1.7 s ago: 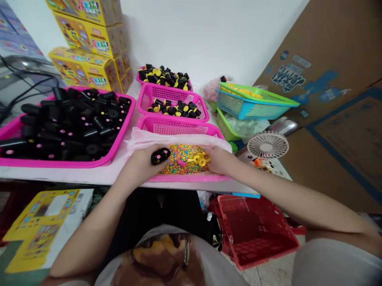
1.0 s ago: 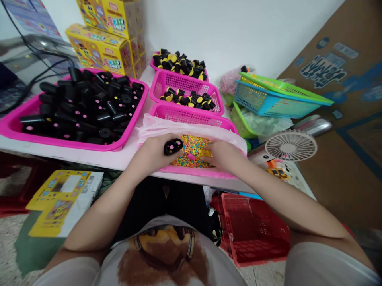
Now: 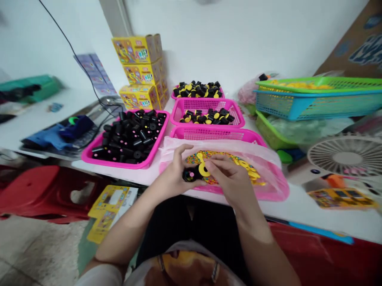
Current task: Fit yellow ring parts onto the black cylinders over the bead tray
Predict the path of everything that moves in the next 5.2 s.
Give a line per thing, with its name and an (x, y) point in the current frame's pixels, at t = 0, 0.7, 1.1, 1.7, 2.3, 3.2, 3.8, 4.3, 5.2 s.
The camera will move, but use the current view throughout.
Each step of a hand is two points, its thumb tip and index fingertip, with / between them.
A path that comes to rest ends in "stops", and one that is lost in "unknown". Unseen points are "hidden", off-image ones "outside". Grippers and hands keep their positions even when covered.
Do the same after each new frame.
black cylinder: (200, 172) (199, 177) (203, 179) (206, 181) (208, 183) (212, 184) hidden hidden hidden
black cylinder: (190, 175) (187, 176) (187, 177) (189, 178) (192, 179) (187, 175) (185, 172) (188, 166) (200, 182)
yellow ring lid: (204, 169) (203, 171) (204, 169) (206, 173) (209, 175) (214, 176) hidden hidden hidden
left hand: (206, 181)/(194, 149) (212, 183)/(192, 143) (214, 188)/(193, 142) unknown
right hand: (204, 163)/(200, 161) (196, 187)/(197, 162) (203, 183)/(202, 164) (206, 187)/(202, 173) (206, 186)/(208, 172) (202, 186)/(209, 172) (218, 121)/(221, 100) (214, 166)/(225, 167) (213, 193)/(206, 193)

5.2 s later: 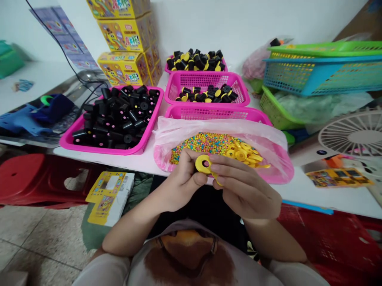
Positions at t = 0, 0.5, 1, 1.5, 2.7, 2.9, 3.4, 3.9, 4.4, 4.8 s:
black cylinder: (202, 169) (202, 172) (205, 183) (207, 185) hidden hidden hidden hidden hidden hidden
yellow ring lid: (204, 164) (207, 167) (210, 176) (212, 185) hidden hidden hidden hidden hidden hidden
black cylinder: hidden hidden hidden hidden hidden (135, 96) (206, 156) (219, 161) (212, 167) (214, 171)
black cylinder: hidden hidden hidden hidden hidden (124, 96) (192, 149) (202, 157) (193, 161) (195, 164)
left hand: (208, 172)/(204, 165) (202, 148)/(197, 145) (203, 159)/(200, 154) (211, 202)/(214, 177) (147, 118)/(144, 105) (146, 107)/(140, 92) (204, 164)/(191, 154) (194, 161)/(209, 145) (187, 160)/(214, 141) (192, 166)/(203, 128)
right hand: (217, 180)/(211, 182) (201, 176)/(201, 155) (202, 195)/(204, 169) (213, 192)/(200, 173) (217, 227)/(206, 229) (215, 224)/(203, 225) (198, 171)/(194, 161) (229, 150)/(207, 140) (213, 157)/(212, 160) (196, 163)/(197, 155)

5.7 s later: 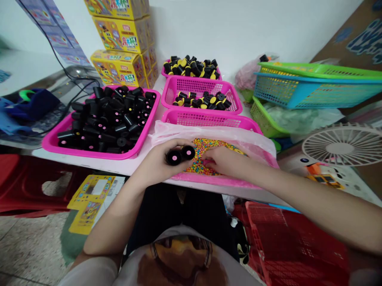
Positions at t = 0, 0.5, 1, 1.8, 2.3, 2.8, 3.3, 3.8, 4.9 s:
small pink scoop: (206, 162) (202, 160) (198, 158) (202, 156) (204, 155) (203, 150) (201, 144) (184, 131) (202, 154)
left hand: (192, 161)/(194, 147) (193, 157)/(193, 145) (193, 157)/(192, 144) (192, 158)/(194, 147) (191, 156)/(192, 146) (192, 156)/(190, 146) (191, 154)/(190, 144) (191, 153)/(189, 147) (193, 156)/(190, 146)
right hand: (206, 163)/(204, 166) (196, 162)/(186, 165) (197, 164)/(191, 161) (208, 141)/(184, 152) (213, 153)/(206, 160) (197, 161)/(189, 166) (201, 145)/(191, 141) (193, 136)/(170, 146) (219, 156)/(229, 162)

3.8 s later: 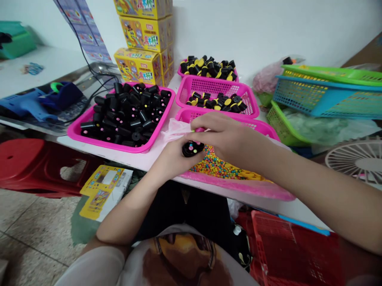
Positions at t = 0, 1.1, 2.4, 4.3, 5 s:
small pink scoop: (200, 130) (213, 155) stops
black cylinder: (198, 145) (198, 147) (227, 174) hidden hidden
black cylinder: (189, 149) (188, 152) (208, 175) (197, 156) (203, 180)
yellow ring lid: hidden hidden hidden (248, 157) (213, 184)
left hand: (203, 153)/(201, 147) (206, 156)/(203, 146) (246, 184)/(219, 143) (215, 167)/(199, 152) unknown
right hand: (209, 136)/(184, 144) (231, 159)/(241, 167) (225, 182)/(229, 166) (249, 160)/(245, 155) (216, 188)/(216, 180)

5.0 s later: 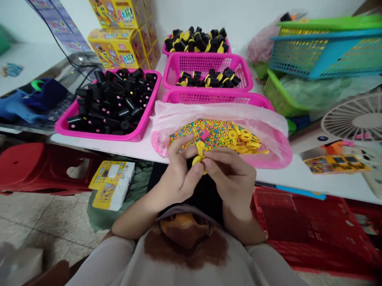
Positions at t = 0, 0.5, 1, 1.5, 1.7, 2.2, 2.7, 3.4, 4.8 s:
black cylinder: (191, 157) (197, 175) (202, 179) (208, 149) (197, 65) hidden hidden hidden hidden
yellow ring lid: (199, 159) (197, 163) (203, 167) (217, 148) (200, 58) hidden hidden hidden hidden
bunch of black cylinders: hidden hidden hidden hidden hidden hidden (147, 91) (227, 155) (211, 169)
right hand: (203, 163)/(201, 155) (197, 177)/(194, 162) (200, 175)/(202, 160) (222, 182)/(253, 163) (227, 174)/(252, 160) (246, 194)/(242, 192) (232, 193)/(217, 195) (235, 136)/(212, 133) (235, 150)/(220, 150)

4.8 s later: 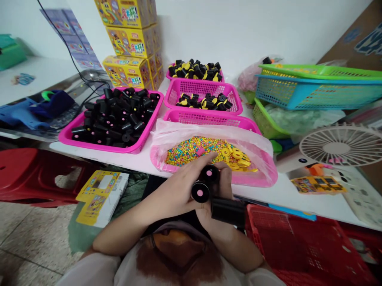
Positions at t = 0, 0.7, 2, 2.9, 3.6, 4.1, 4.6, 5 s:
small pink scoop: (201, 151) (201, 151) (199, 152) hidden (198, 145) (184, 130) (190, 137) (193, 142)
bunch of black cylinders: (204, 184) (178, 217) (178, 142) (177, 145) (177, 144) stops
black cylinder: (227, 211) (174, 262) hidden hidden hidden hidden hidden hidden
left hand: (215, 204)/(219, 155) (185, 218)/(186, 198) (187, 153)/(181, 123) (185, 155)/(179, 117) (184, 155)/(183, 121) (183, 151)/(180, 120) stops
right hand: (225, 167)/(213, 166) (168, 277)/(177, 198) (205, 154)/(198, 156) unknown

